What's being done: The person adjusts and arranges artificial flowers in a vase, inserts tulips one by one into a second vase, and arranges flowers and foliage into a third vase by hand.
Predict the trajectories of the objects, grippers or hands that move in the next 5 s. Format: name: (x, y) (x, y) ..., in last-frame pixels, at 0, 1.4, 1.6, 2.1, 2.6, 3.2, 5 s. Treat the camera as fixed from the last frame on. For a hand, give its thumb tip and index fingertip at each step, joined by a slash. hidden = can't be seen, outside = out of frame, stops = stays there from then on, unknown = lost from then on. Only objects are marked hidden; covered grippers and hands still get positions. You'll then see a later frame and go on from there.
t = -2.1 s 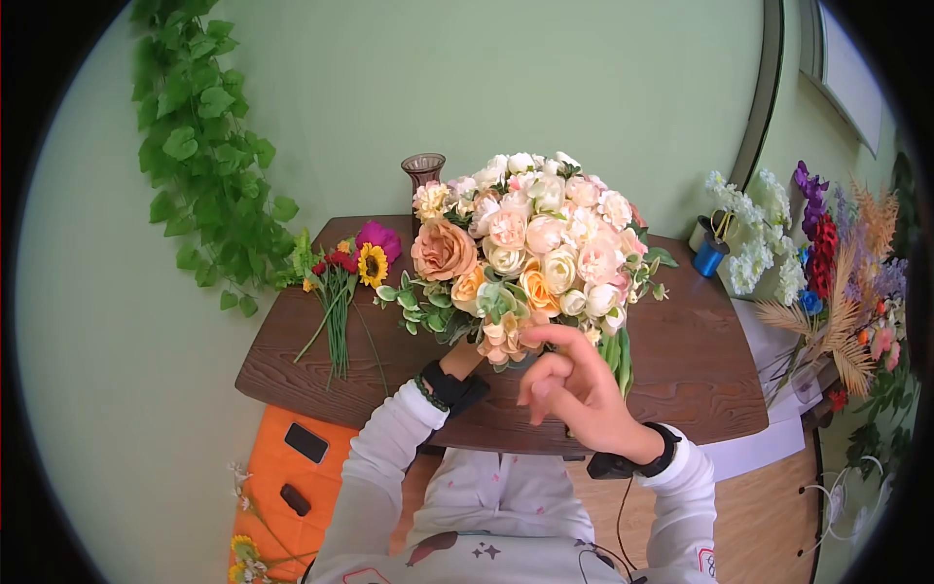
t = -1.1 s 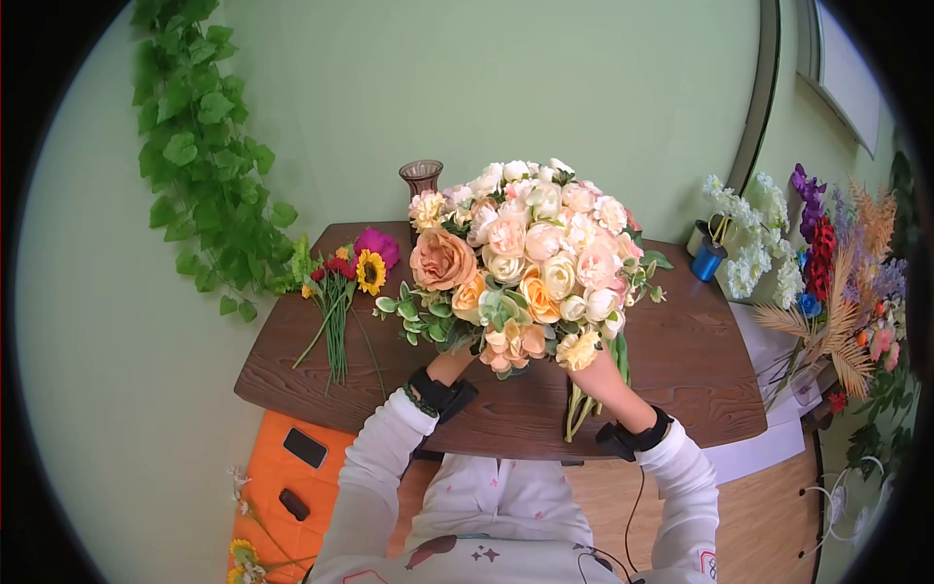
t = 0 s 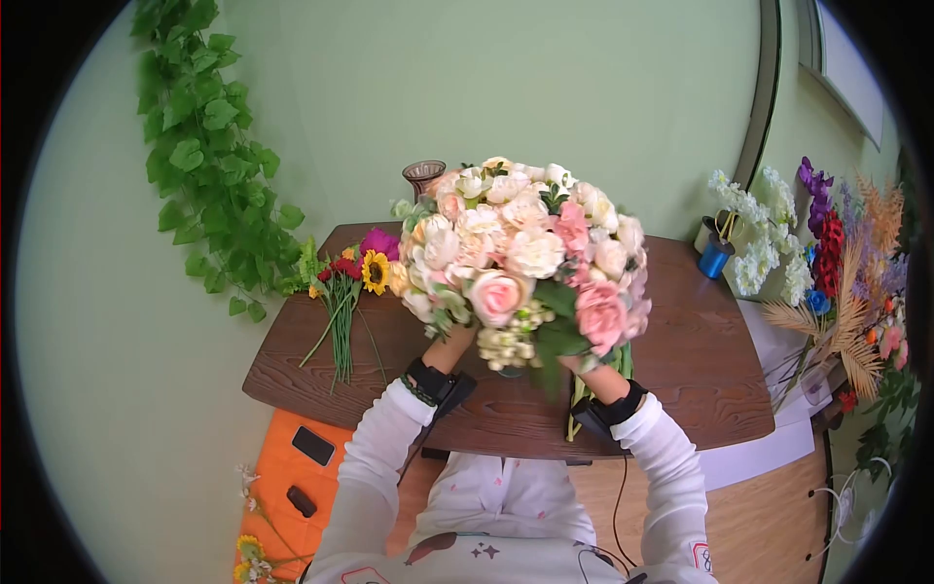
right hand: (564, 367)/(555, 352) (520, 350)/(511, 347) (514, 351)/(506, 350) (516, 357)/(506, 358) (525, 354)/(514, 356) (531, 339)/(518, 343) (523, 350)/(529, 329)

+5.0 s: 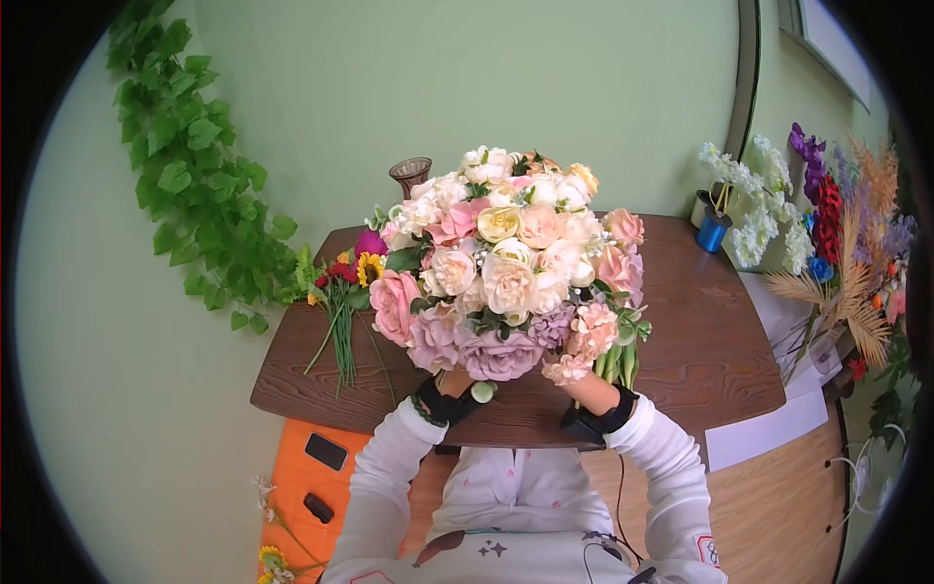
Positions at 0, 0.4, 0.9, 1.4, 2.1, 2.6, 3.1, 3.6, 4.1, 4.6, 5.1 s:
pink and white rose bouquet in a glass vase: (508, 263) (507, 263) (506, 264) (505, 266) hidden hidden (479, 271) stops
right hand: (524, 339)/(528, 318) (532, 337)/(529, 334) (576, 342)/(568, 340) (542, 376)/(559, 335) (558, 418)/(569, 377) (647, 291)/(626, 241) (623, 377)/(583, 335) (601, 259)/(583, 226) (574, 291)/(557, 259) (549, 284)/(530, 262) (548, 299)/(532, 277)

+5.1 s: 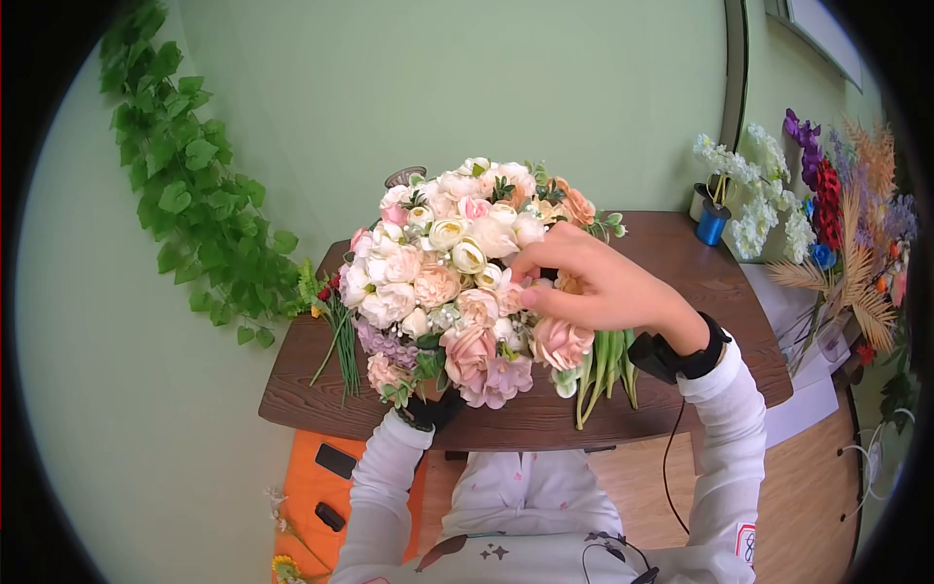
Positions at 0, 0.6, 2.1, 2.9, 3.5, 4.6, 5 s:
left hand: (419, 352)/(446, 358) (406, 362)/(433, 365) (427, 326)/(453, 323) (445, 324)/(471, 321) (447, 326)/(470, 322) (445, 333)/(465, 327) (445, 337)/(465, 330)
right hand: (535, 304)/(519, 282) (599, 279)/(595, 230) (496, 324)/(488, 308) (502, 298)/(496, 280) (507, 297)/(502, 280) (527, 305)/(507, 291) (542, 287)/(536, 274)

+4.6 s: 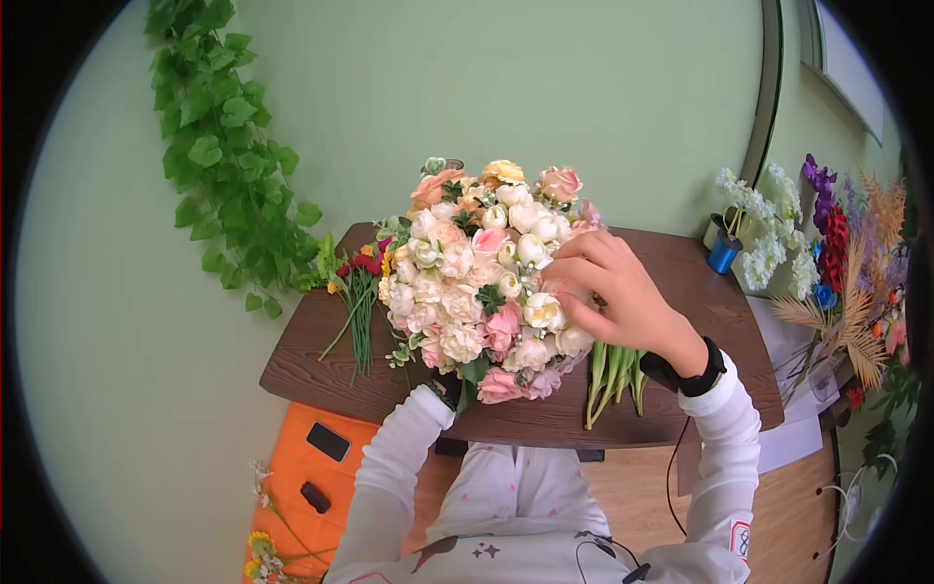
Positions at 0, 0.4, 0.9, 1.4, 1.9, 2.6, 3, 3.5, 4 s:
left hand: (469, 322)/(488, 319) (469, 326)/(487, 321) (473, 319)/(490, 314) (478, 310)/(494, 305) (478, 319)/(492, 312) (485, 319)/(496, 311) (483, 321)/(492, 311) (488, 322)/(496, 311) (492, 315)/(498, 303)
right hand: (571, 298)/(555, 282) (582, 284)/(579, 272) (530, 277)/(529, 252) (537, 264)/(539, 218) (531, 286)/(529, 243) (557, 257)/(531, 236) (551, 251)/(528, 227) (524, 275)/(515, 239) (532, 240)/(529, 204)

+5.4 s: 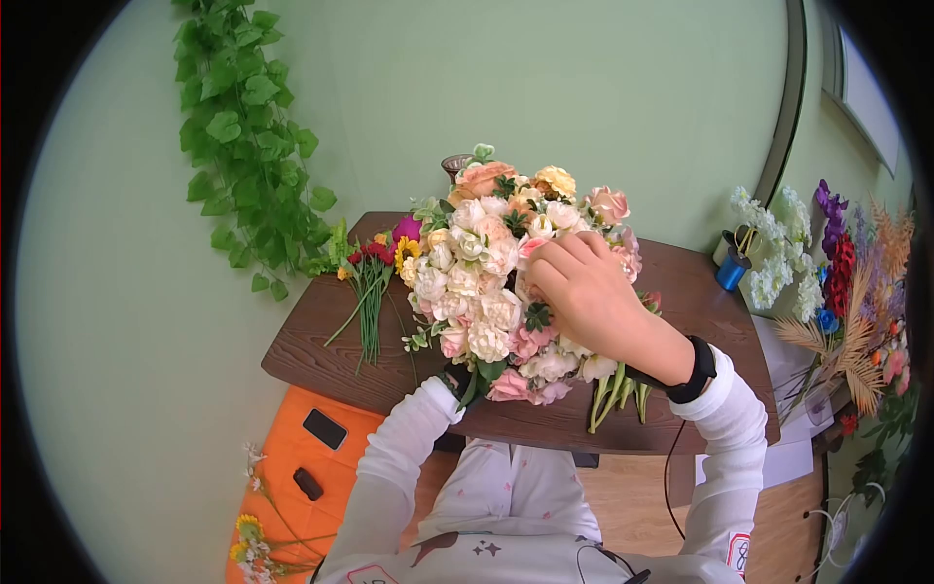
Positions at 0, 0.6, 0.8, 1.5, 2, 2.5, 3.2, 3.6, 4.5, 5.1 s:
pink and white rose bouquet in a glass vase: (520, 277) (519, 277) (520, 276) (526, 247) (527, 230) (533, 227) (522, 226) (534, 223) stops
left hand: (515, 311)/(517, 299) (520, 310)/(520, 296) (519, 311)/(519, 297) (534, 296)/(531, 280) (530, 284)/(528, 269) unknown
right hand: (556, 296)/(544, 284) (535, 289)/(528, 256) (524, 305)/(503, 275) (623, 243)/(610, 236) (623, 252)/(615, 240) (580, 284)/(579, 243) (602, 282)/(613, 239) (570, 308)/(596, 247) (585, 280)/(604, 248) (577, 244)/(570, 229)

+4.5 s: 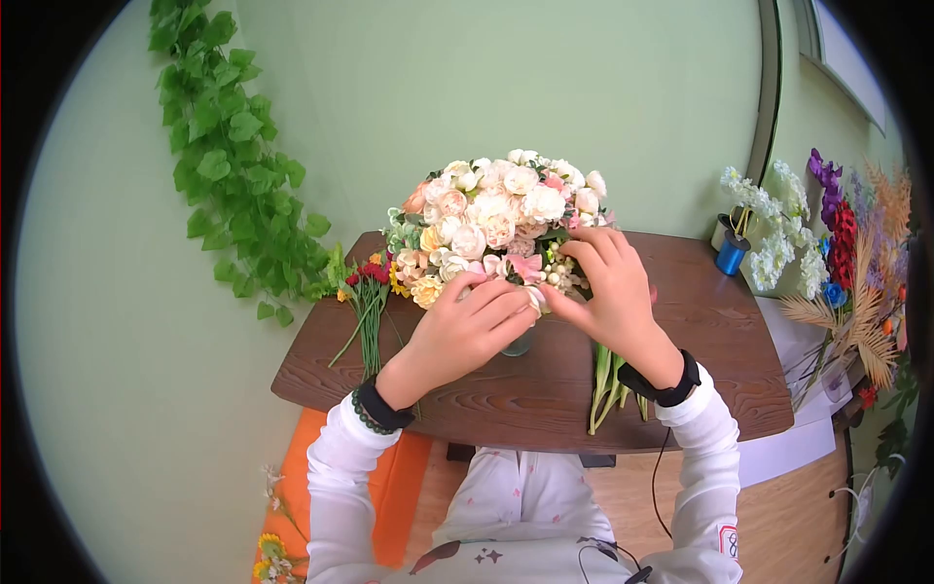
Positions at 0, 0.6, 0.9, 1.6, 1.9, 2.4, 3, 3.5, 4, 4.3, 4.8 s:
left hand: (514, 333)/(526, 317) (519, 296)/(511, 277) (516, 301)/(506, 288) (515, 291)/(508, 272) (513, 288)/(507, 255) (506, 288)/(498, 271) (504, 290)/(498, 271) (505, 288)/(501, 271) (506, 281)/(503, 266) (500, 271)/(501, 243) (505, 272)/(501, 243)
right hand: (556, 284)/(573, 249) (545, 248)/(536, 235) (541, 236)/(543, 230) (554, 260)/(553, 244) (548, 267)/(547, 251) (528, 258)/(523, 247) (526, 256)/(521, 243) (532, 251)/(533, 243) (545, 241)/(544, 235) (547, 243)/(550, 241) (585, 246)/(571, 221)

